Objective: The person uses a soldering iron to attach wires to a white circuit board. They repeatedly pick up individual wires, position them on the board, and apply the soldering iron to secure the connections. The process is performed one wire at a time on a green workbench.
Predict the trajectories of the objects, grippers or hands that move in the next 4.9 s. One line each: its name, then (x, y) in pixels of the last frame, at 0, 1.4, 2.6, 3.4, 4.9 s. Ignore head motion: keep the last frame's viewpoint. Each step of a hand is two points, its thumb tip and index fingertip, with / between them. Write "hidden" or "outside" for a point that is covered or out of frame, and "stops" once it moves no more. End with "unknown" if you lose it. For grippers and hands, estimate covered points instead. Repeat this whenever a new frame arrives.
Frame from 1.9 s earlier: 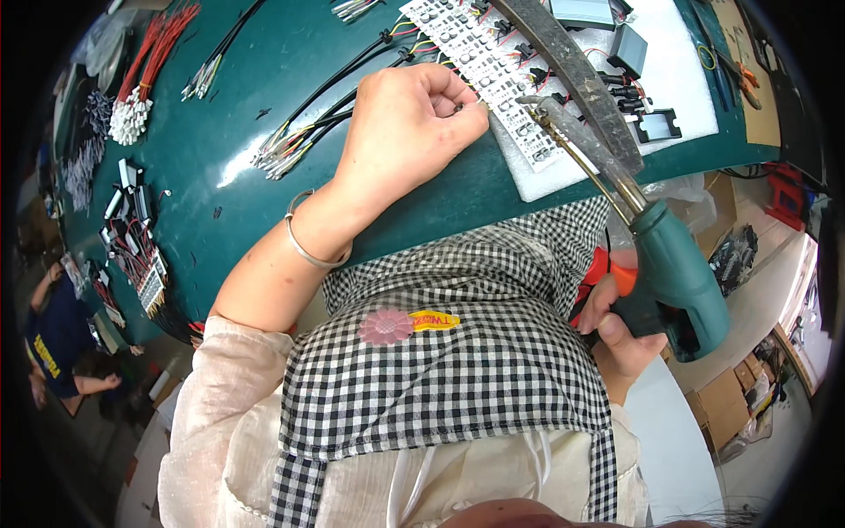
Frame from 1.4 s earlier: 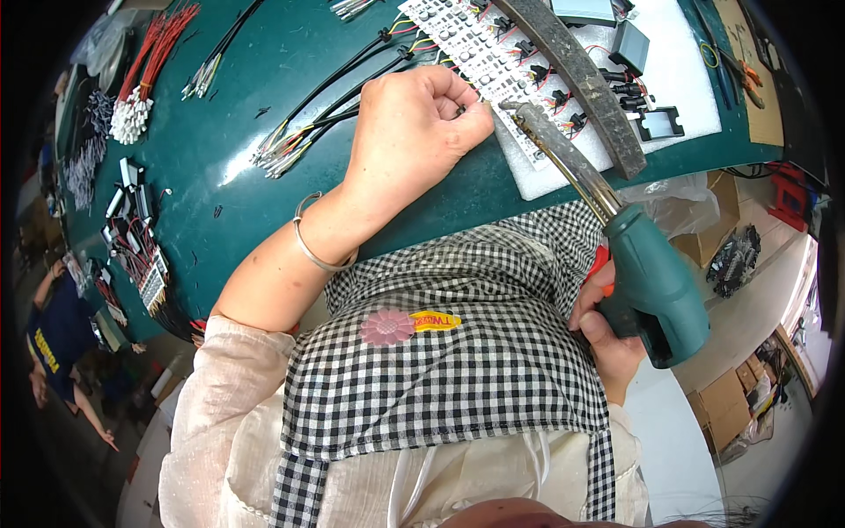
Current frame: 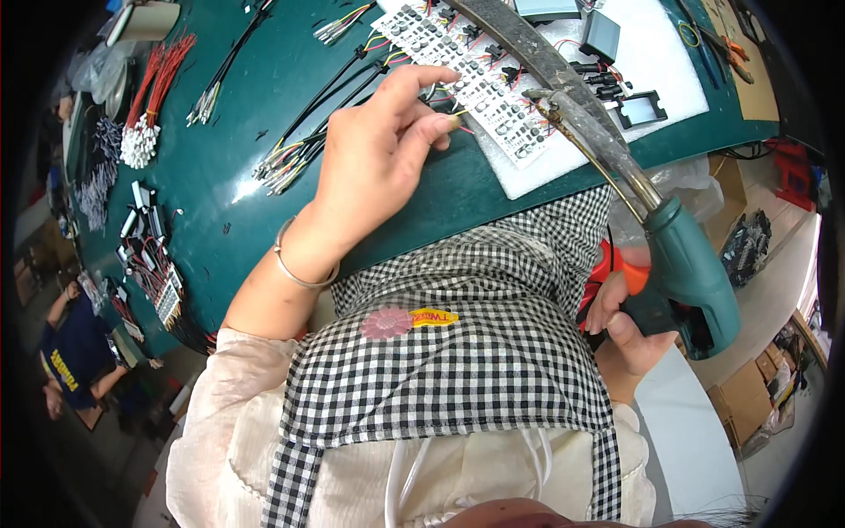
green soldering gun: (675, 234) (633, 233) (659, 228) (694, 212) hidden
black cable with colored leads: (433, 106) (343, 169) (333, 172) (342, 193) (342, 193)
left hand: (451, 117)/(454, 98) (466, 118)/(455, 115) (461, 120)/(451, 121) (283, 116)/(279, 107) (582, 156)/(576, 199)
right hand: (612, 316)/(629, 240) (576, 308)/(604, 257) (601, 309)/(616, 232) (637, 294)/(655, 214) (623, 144)/(665, 85)

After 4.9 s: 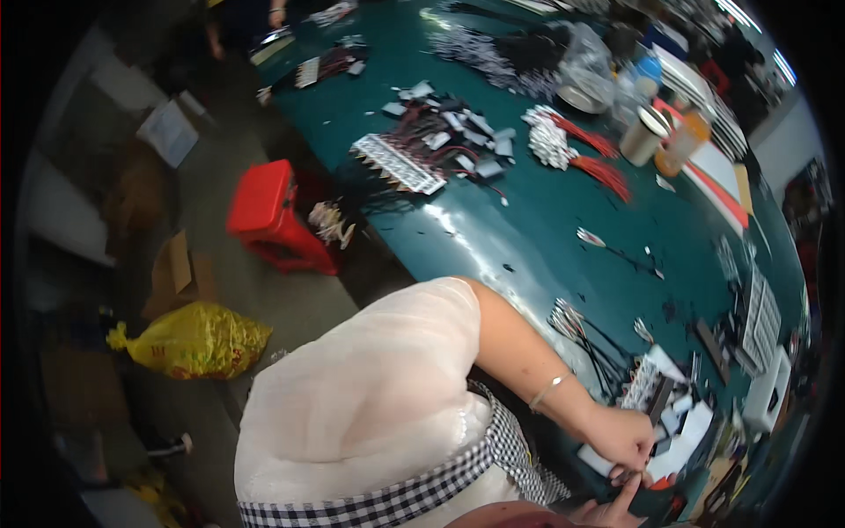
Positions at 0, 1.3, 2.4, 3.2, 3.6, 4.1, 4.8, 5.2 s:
green soldering gun: hidden (681, 468) (679, 473) (671, 491) (672, 475) (668, 472) (662, 470) (629, 514)
black cable with colored leads: hidden (595, 440) (597, 442) (596, 457) (592, 464) (591, 457) (584, 454) (584, 392)
left hand: (638, 464)/(617, 473) (638, 443)/(623, 458) (630, 453)/(625, 455) (615, 470)/(616, 463) (611, 465)/(607, 464) (617, 457)/(613, 456) (607, 454)/(602, 451) (603, 414)/(594, 412)
right hand: (636, 474)/(663, 472) (630, 463)/(662, 457) (628, 466)/(645, 463) (619, 477)/(652, 475) (617, 469)/(649, 470) (608, 465)/(646, 464) (602, 465)/(639, 463) (589, 520)/(607, 501)

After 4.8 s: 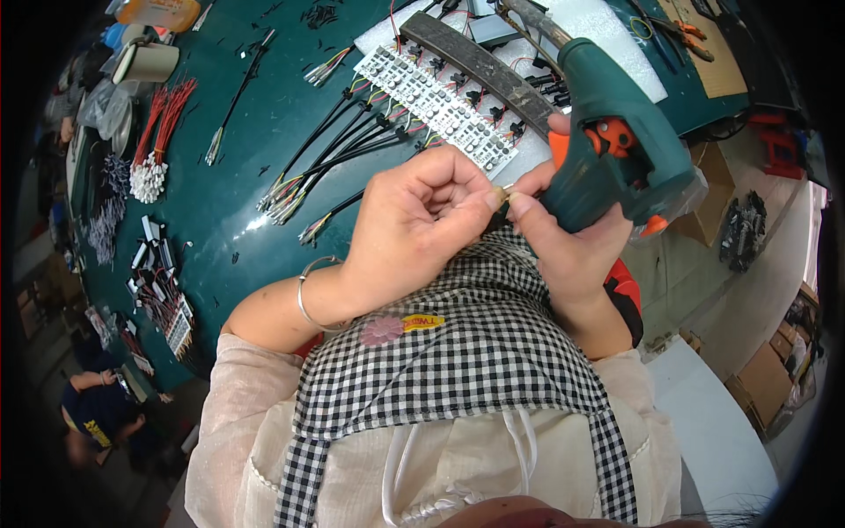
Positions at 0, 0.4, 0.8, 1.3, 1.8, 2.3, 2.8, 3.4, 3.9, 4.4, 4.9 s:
green soldering gun: (597, 84) (654, 185) (636, 229) (603, 220) (598, 230) (605, 221) (648, 213) (625, 238) (602, 233) (611, 224) (631, 243)
black cable with colored leads: (502, 201) (424, 155) (338, 228) (340, 226) (340, 227) (342, 223) (344, 221) (346, 222) (348, 220) stops
left hand: (490, 196)/(481, 200) (446, 154)/(439, 166) (442, 148)/(432, 163) (444, 147)/(433, 163) (443, 149)/(434, 162) stops
right hand: (520, 199)/(557, 123) (603, 280)/(608, 198) (603, 315)/(603, 247) (562, 299)/(579, 256) (557, 302)/(571, 282) (558, 303)/(574, 261) (597, 296)/(609, 228) (579, 318)/(594, 254) (560, 310)/(575, 274) (580, 298)/(590, 255) (582, 320)/(593, 254)

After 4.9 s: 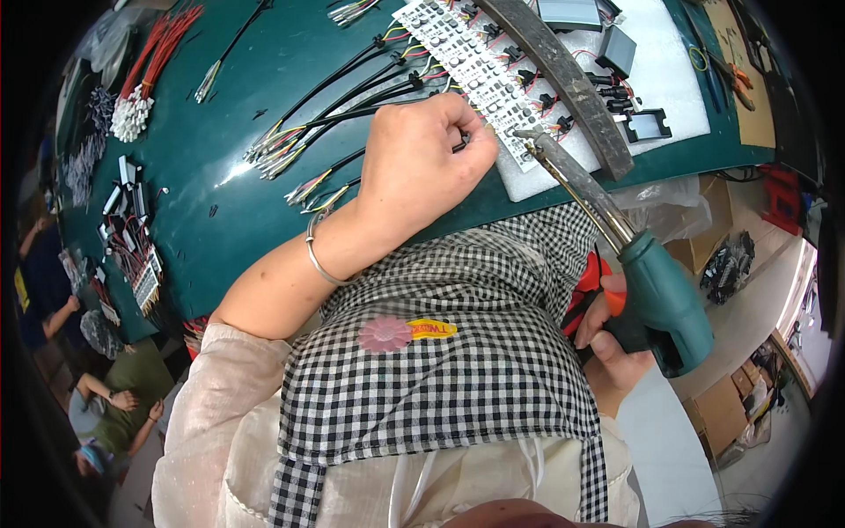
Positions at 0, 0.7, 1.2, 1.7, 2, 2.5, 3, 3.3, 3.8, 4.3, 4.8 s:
green soldering gun: (652, 271) (620, 266) (663, 267) (615, 268) (667, 272) (669, 275) (663, 279) (650, 276) (640, 270) stops
black cable with colored leads: (355, 182) (358, 182) (358, 183) (356, 183) (359, 184) (479, 137) (367, 199) (369, 190) (366, 178) stops
left hand: (479, 129)/(467, 138) (485, 135)/(471, 141) (482, 132)/(467, 141) (482, 130)/(467, 139) (483, 128)/(468, 137) (477, 155)/(470, 121) (490, 149)/(482, 135) (492, 141)/(479, 132) (486, 144)/(475, 144) stops
right hand: (589, 338)/(610, 271) (562, 324)/(582, 290) (599, 332)/(618, 270) (559, 322)/(578, 290) (605, 337)/(625, 269) (615, 340)/(634, 271) (609, 345)/(624, 277) (595, 343)/(610, 279) (580, 336)/(598, 284) (570, 321)/(589, 289) (583, 323)/(602, 275)

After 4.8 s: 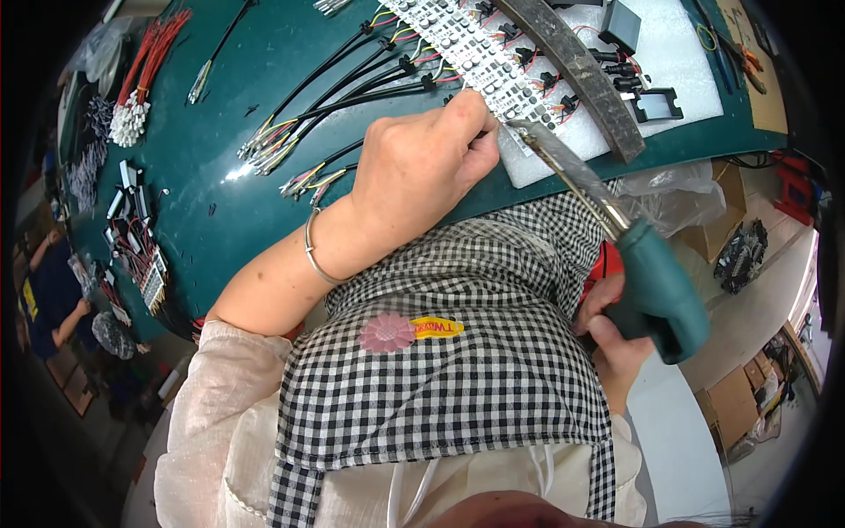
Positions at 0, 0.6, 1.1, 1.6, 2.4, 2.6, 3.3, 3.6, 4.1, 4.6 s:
green soldering gun: (650, 257) (690, 266) (704, 260) (707, 241) (728, 133) (712, 121) (698, 124) (674, 156) (678, 146) (675, 120)
black cable with colored leads: (353, 168) (349, 172) (376, 187) (362, 204) stops
black cable with colored leads: (222, 45) (222, 45) (222, 45) outside (579, 229) (570, 225) (571, 226) (558, 228) (543, 214) (542, 218)
left hand: (486, 129)/(476, 129) (484, 132)/(474, 129) (350, 188)/(339, 176) outside (556, 200)/(570, 205) (542, 203)/(565, 201) (552, 222)/(555, 196) (543, 227)/(540, 205) (527, 213)/(525, 209) (530, 194)/(531, 216)
right hand: (594, 317)/(614, 266) (625, 337)/(640, 256) (639, 321)/(663, 245) (636, 307)/(664, 224) (610, 213)/(665, 130) (591, 210)/(647, 134) (585, 217)/(648, 143) (553, 239)/(615, 164) (572, 224)/(612, 171) (562, 215)/(612, 150)

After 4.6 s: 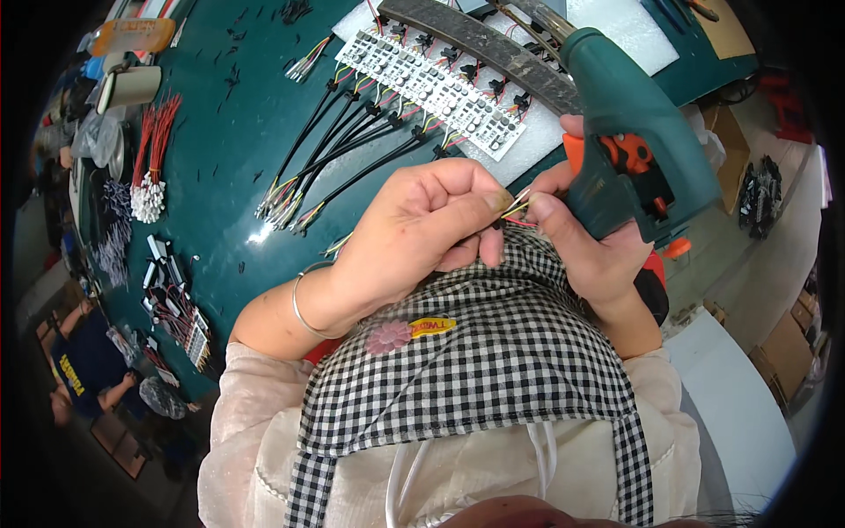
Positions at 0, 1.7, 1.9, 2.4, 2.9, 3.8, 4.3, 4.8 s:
green soldering gun: (611, 79) (662, 242) (645, 229) (637, 234) (684, 218) (652, 237) (639, 230) (698, 228)
black cable with colored leads: (506, 211) (397, 262) (398, 263) (398, 262) (398, 266) (442, 163) stops
left hand: (496, 193)/(505, 213) (460, 145)/(450, 160) (460, 145)/(450, 158) stops
right hand: (535, 205)/(562, 130) (611, 321)/(626, 259) (596, 304)/(617, 256) (588, 310)/(605, 272) (634, 306)/(643, 231) (600, 318)/(623, 264) (591, 314)/(617, 270) (645, 317)/(657, 232)

